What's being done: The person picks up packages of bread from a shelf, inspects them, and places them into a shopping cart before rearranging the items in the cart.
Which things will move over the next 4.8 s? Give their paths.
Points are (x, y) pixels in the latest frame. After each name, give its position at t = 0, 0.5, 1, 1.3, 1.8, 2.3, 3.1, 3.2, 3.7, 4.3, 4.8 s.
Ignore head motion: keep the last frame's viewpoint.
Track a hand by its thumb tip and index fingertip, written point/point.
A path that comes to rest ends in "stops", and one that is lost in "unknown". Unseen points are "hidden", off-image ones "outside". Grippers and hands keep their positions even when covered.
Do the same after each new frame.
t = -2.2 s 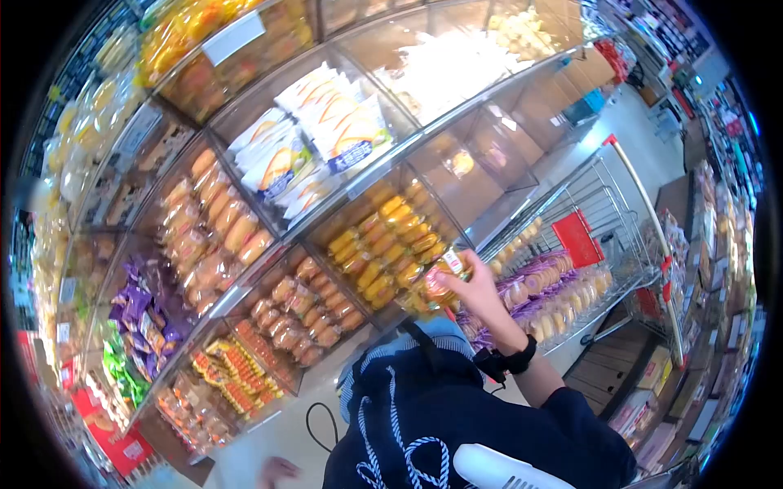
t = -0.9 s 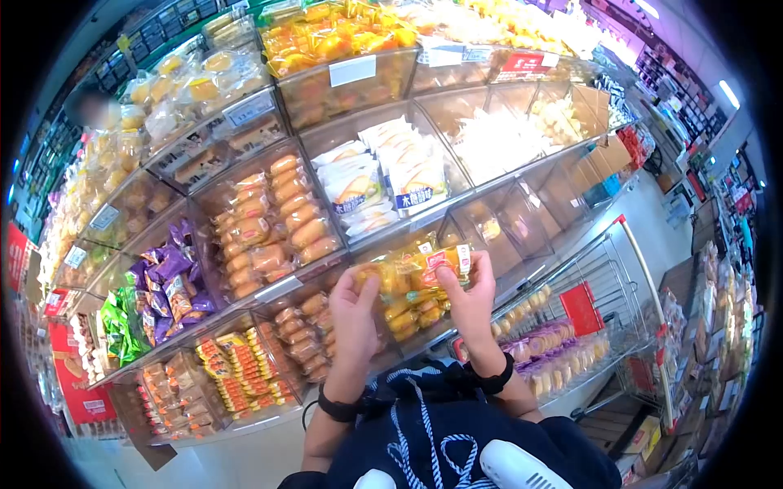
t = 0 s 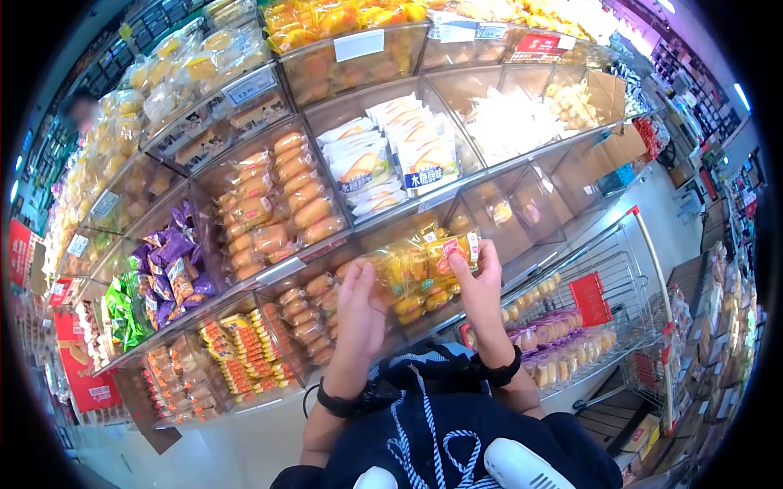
bunch of yellow bread packs: (418, 263) (426, 249) (354, 264) (325, 290) (328, 287) (360, 250) (377, 249) (380, 249) (401, 272) (392, 266) (378, 257)
yellow bread pack: hidden hidden hidden (416, 283) (412, 273) (428, 236) (415, 240) (414, 243) (425, 274) (417, 265) (392, 243)
left hand: (367, 265)/(373, 263) (376, 254)/(383, 246) (342, 274)/(323, 265) (309, 303)/(294, 299) (322, 297)/(309, 291) (362, 260)/(342, 247) (366, 273)/(348, 242) (366, 275)/(350, 247) (369, 294)/(368, 261) (352, 284)/(348, 274) (350, 293)/(343, 285)
right hand: (452, 253)/(460, 249) (455, 239)/(461, 233) (422, 266)/(425, 252) (416, 306)/(406, 280) (423, 276)/(424, 265) (447, 251)/(445, 236) (440, 246)/(412, 246) (437, 250)/(410, 243) (451, 268)/(421, 244) (434, 238)/(425, 209) (416, 218)/(417, 189)

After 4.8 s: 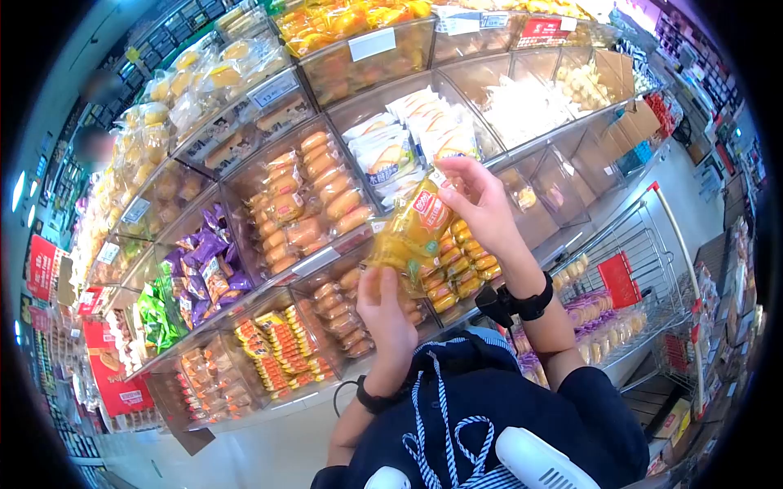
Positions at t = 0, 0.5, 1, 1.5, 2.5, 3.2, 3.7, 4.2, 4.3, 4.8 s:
bunch of yellow bread packs: (410, 232) (408, 231) (441, 262) (512, 277) (500, 345) (501, 354) (514, 343) (520, 320) (519, 314) (518, 322)
left hand: (386, 270)/(378, 264) (383, 276)/(378, 271) (401, 266)/(414, 258) (516, 294)/(497, 267) (503, 355)/(487, 330) (485, 373)/(489, 318) (504, 353)/(492, 316) (512, 290)/(502, 298) (507, 278)/(507, 292) (516, 297)/(516, 300)
right hand: (443, 192)/(442, 167) (439, 194)/(436, 167) (464, 234)/(458, 216) (516, 273)/(519, 252) (523, 364)/(486, 327) (518, 372)/(496, 330) (534, 357)/(508, 329) (528, 314)/(514, 307) (531, 308)/(516, 301) (526, 317)/(516, 307)

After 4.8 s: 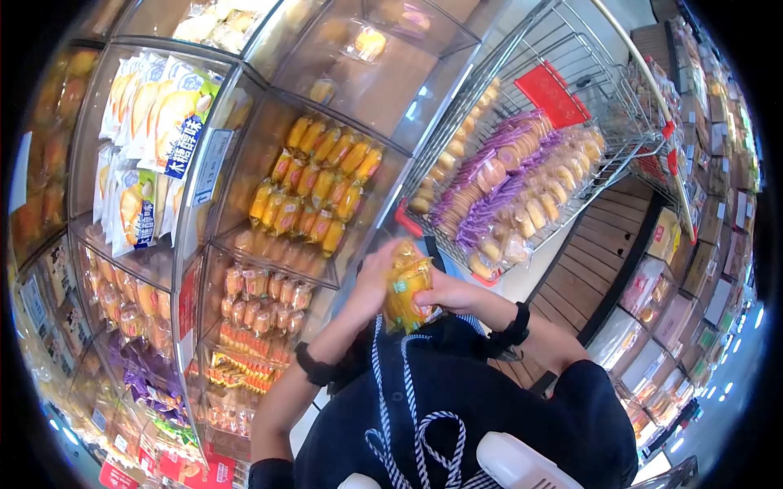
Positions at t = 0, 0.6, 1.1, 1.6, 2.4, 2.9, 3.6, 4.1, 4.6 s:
bunch of yellow bread packs: (410, 287) (412, 316) (379, 345) (368, 348) (364, 359) (367, 356) (381, 344) (423, 278) (461, 194)
left hand: (392, 253)/(398, 242) (385, 295)/(381, 265) (367, 363)/(355, 327) (352, 351)/(338, 334) (343, 337)/(345, 312) (340, 332)/(336, 308) (363, 327)/(364, 305) (341, 294)/(347, 291) (342, 298)/(345, 296)
right hand: (412, 298)/(404, 248) (412, 351)/(409, 274) (404, 377)/(377, 337) (392, 374)/(353, 328) (383, 385)/(348, 357) (390, 398)/(352, 371) (412, 373)/(360, 342) (442, 279)/(418, 272) (450, 208)/(464, 187)

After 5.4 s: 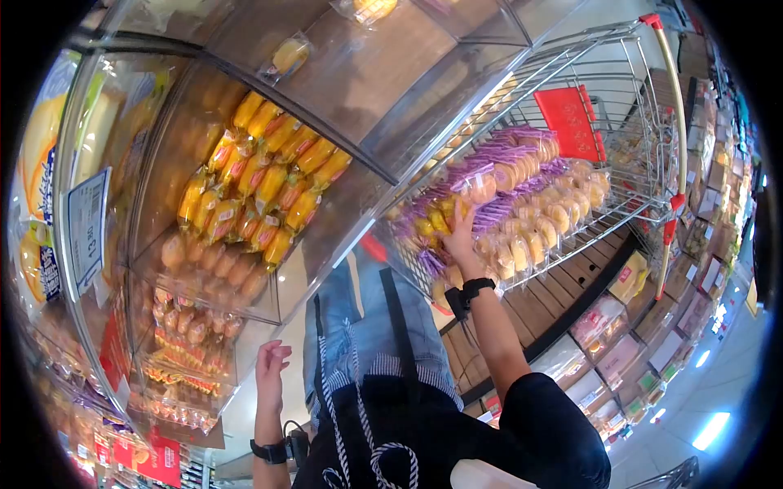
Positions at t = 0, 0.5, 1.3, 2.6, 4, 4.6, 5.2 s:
yellow bread pack: hidden hidden (366, 431) outside outside outside (359, 329)
left hand: (278, 350)/(281, 343) (272, 361)/(274, 353) outside unknown
right hand: (433, 230)/(457, 199) (451, 219)/(456, 219) outside unknown

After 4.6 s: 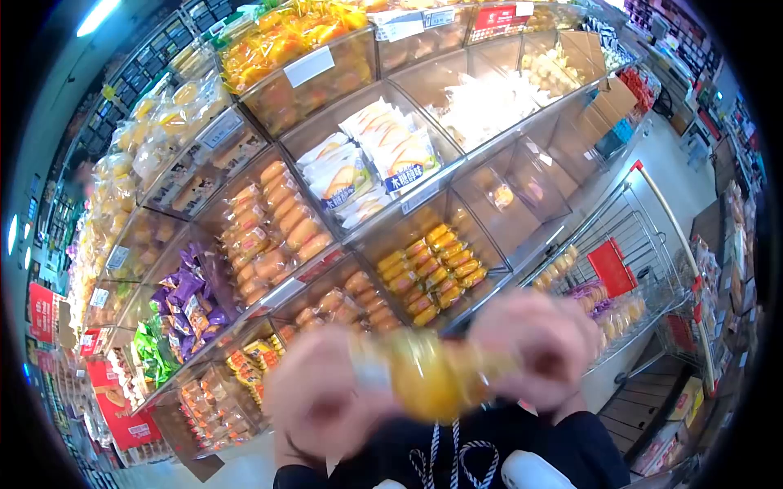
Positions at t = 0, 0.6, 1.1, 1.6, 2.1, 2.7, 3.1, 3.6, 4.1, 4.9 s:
yellow bread pack: (431, 374) (487, 319) (554, 316) (560, 310) (560, 310) (560, 310) (560, 310) (560, 310) (560, 310) hidden
yellow bread pack: hidden hidden hidden hidden (542, 306) (532, 300) (529, 298) (536, 297) (535, 299) (532, 328)
left hand: (378, 378)/(369, 372) (454, 313)/(451, 306) (458, 320)/(456, 304) (460, 320)/(457, 306) (522, 317)/(520, 302) (523, 301)/(531, 308) (520, 300)/(530, 311) (517, 286)/(517, 299) (503, 300)/(505, 285) (497, 294)/(504, 281)
right hand: (477, 382)/(482, 351) (501, 330)/(512, 313) (556, 318)/(561, 317) (543, 320)/(547, 321) (552, 299)/(546, 304) (560, 297)/(556, 288) (554, 300)/(550, 301) (556, 299)/(554, 303) (531, 304)/(538, 301) (534, 334)/(548, 318)

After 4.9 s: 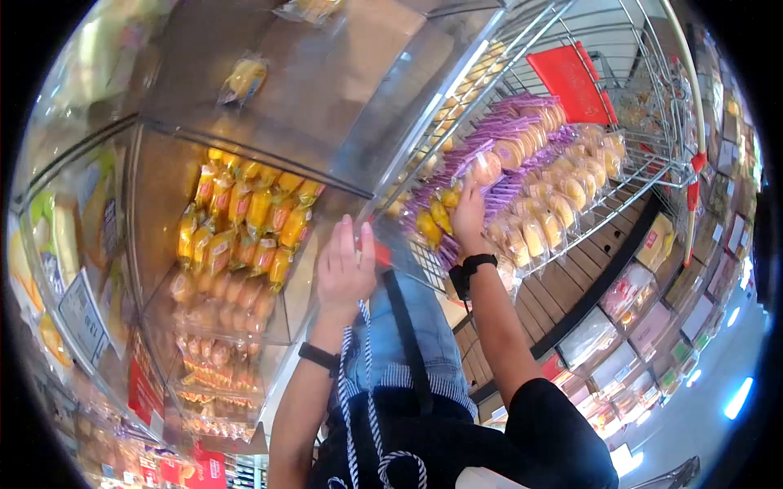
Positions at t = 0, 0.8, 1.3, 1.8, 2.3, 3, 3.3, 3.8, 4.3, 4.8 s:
bunch of yellow bread packs: (437, 218) (409, 273) (409, 273) (409, 273) hidden hidden hidden hidden hidden hidden
bunch of yellow bread packs: hidden hidden (197, 254) (182, 296) outside outside outside outside outside outside
left hand: (362, 247)/(364, 223) (301, 367)/(293, 351) (270, 407)/(256, 393) (240, 406)/(224, 393) outside outside unknown
right hand: (456, 207)/(474, 178) (256, 313)/(229, 291) (226, 275)/(181, 255) (210, 307)/(151, 274) outside/(152, 452) unknown

